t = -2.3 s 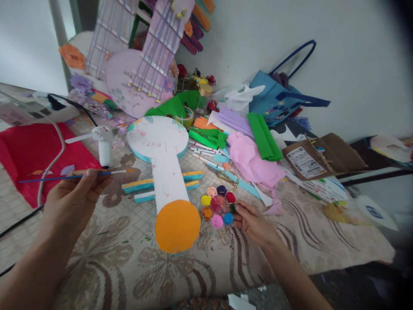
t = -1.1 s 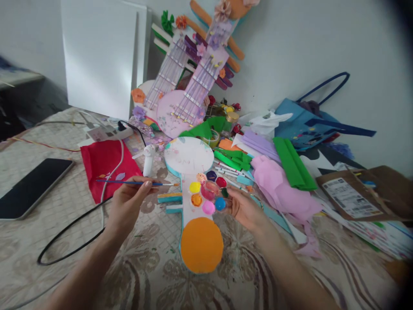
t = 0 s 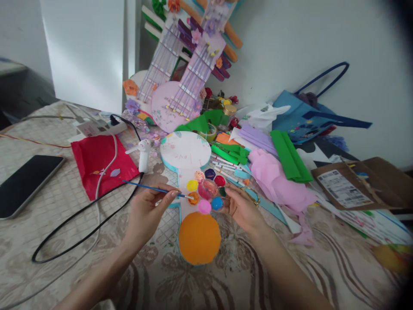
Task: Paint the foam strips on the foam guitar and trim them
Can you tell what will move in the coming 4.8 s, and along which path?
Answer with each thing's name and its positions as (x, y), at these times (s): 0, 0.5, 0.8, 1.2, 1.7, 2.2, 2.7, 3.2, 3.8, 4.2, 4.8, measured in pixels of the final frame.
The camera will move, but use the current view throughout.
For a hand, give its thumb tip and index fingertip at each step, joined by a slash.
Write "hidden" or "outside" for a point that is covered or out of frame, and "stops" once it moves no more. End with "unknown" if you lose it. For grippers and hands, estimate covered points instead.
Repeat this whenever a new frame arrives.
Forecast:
blue-handled paintbrush: (159, 190) (160, 192) (158, 194) (135, 186) (144, 186) (143, 187) (139, 187) (146, 185) (136, 188) (138, 188) (144, 186)
flower-shaped paint palette: (206, 190) (207, 191) (208, 191) (215, 190) (218, 189) stops
left hand: (178, 193)/(177, 193) (178, 196)/(178, 195) (174, 195)/(174, 194) (153, 185)/(152, 184) (160, 184)/(159, 187) (157, 186)/(157, 187) (153, 186)/(152, 186) (161, 184)/(159, 187) (153, 186)/(150, 187) (153, 186)/(151, 187) (160, 185)/(160, 187)
right hand: (224, 189)/(224, 187) (225, 190)/(224, 187) (226, 190)/(225, 188) (232, 190)/(231, 188) (236, 189)/(234, 187) (236, 189)/(235, 187) stops

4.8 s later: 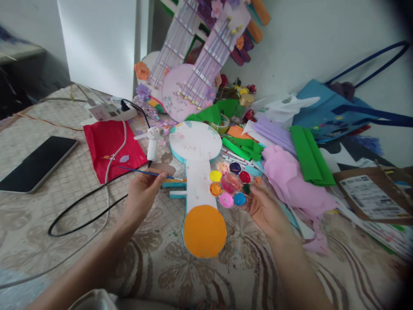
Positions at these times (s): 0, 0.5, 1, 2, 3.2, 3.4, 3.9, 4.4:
blue-handled paintbrush: (152, 174) (148, 175) (128, 179) (147, 175) (124, 179) (123, 180) (132, 178) (125, 178)
left hand: (168, 174)/(167, 177) (163, 176)/(162, 178) (146, 177)/(145, 178) (164, 175)/(163, 177) (141, 177)/(141, 177) (140, 177)/(140, 178) (148, 176)/(147, 178) (141, 176)/(141, 177)

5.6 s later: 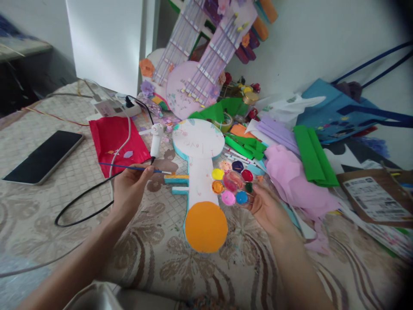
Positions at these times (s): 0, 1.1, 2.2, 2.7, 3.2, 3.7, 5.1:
blue-handled paintbrush: (140, 169) (124, 154) (122, 165) (101, 160) (56, 152) (137, 175) (141, 176)
left hand: (154, 168)/(153, 168) (145, 152)/(144, 152) (143, 164)/(140, 163) (126, 156)/(122, 156) (83, 144)/(84, 151) (151, 173)/(150, 174) (156, 174)/(156, 176)

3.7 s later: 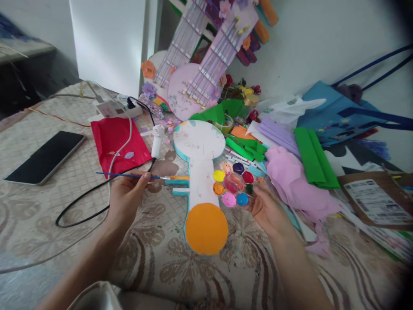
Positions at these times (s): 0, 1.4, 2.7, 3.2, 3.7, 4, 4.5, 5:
blue-handled paintbrush: (138, 176) (142, 177) (173, 184) (170, 186) (156, 178) (124, 178) (135, 175) (136, 174)
flower-shaped paint palette: (234, 183) (228, 186) (225, 189) (225, 189) (226, 187) stops
left hand: (152, 174)/(151, 175) (157, 175)/(157, 177) (188, 187)/(185, 188) (188, 187)/(186, 188) (169, 177)/(167, 179) (140, 175)/(138, 176) (149, 173)/(147, 176) (150, 172)/(148, 174)
right hand: (251, 186)/(252, 184) (247, 188)/(246, 187) (245, 191)/(244, 187) (244, 190)/(242, 187) (247, 189)/(245, 188) stops

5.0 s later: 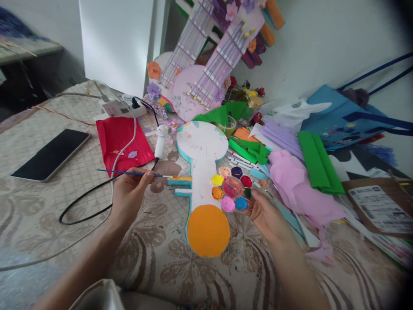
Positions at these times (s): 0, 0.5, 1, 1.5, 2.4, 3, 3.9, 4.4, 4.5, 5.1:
blue-handled paintbrush: (139, 174) (139, 173) (132, 175) (135, 175) (141, 172) (133, 173) stops
left hand: (154, 172)/(151, 174) (154, 171)/(151, 175) (148, 174)/(145, 176) (151, 173)/(150, 175) (155, 172)/(154, 175) (148, 172)/(147, 175) stops

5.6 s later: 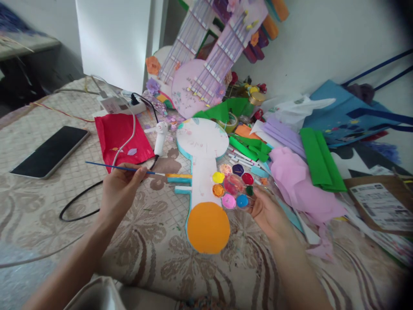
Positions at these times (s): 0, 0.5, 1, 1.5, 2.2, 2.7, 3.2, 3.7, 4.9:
blue-handled paintbrush: (130, 169) (130, 169) (128, 170) (143, 168) (136, 169) (147, 167) (157, 164) (155, 166) (141, 167)
left hand: (148, 169)/(146, 171) (148, 168)/(147, 170) (146, 170)/(145, 172) (159, 167)/(156, 170) (153, 169)/(150, 172) (163, 167)/(160, 169) (177, 167)/(175, 168) (172, 167)/(168, 170) (158, 166)/(154, 169)

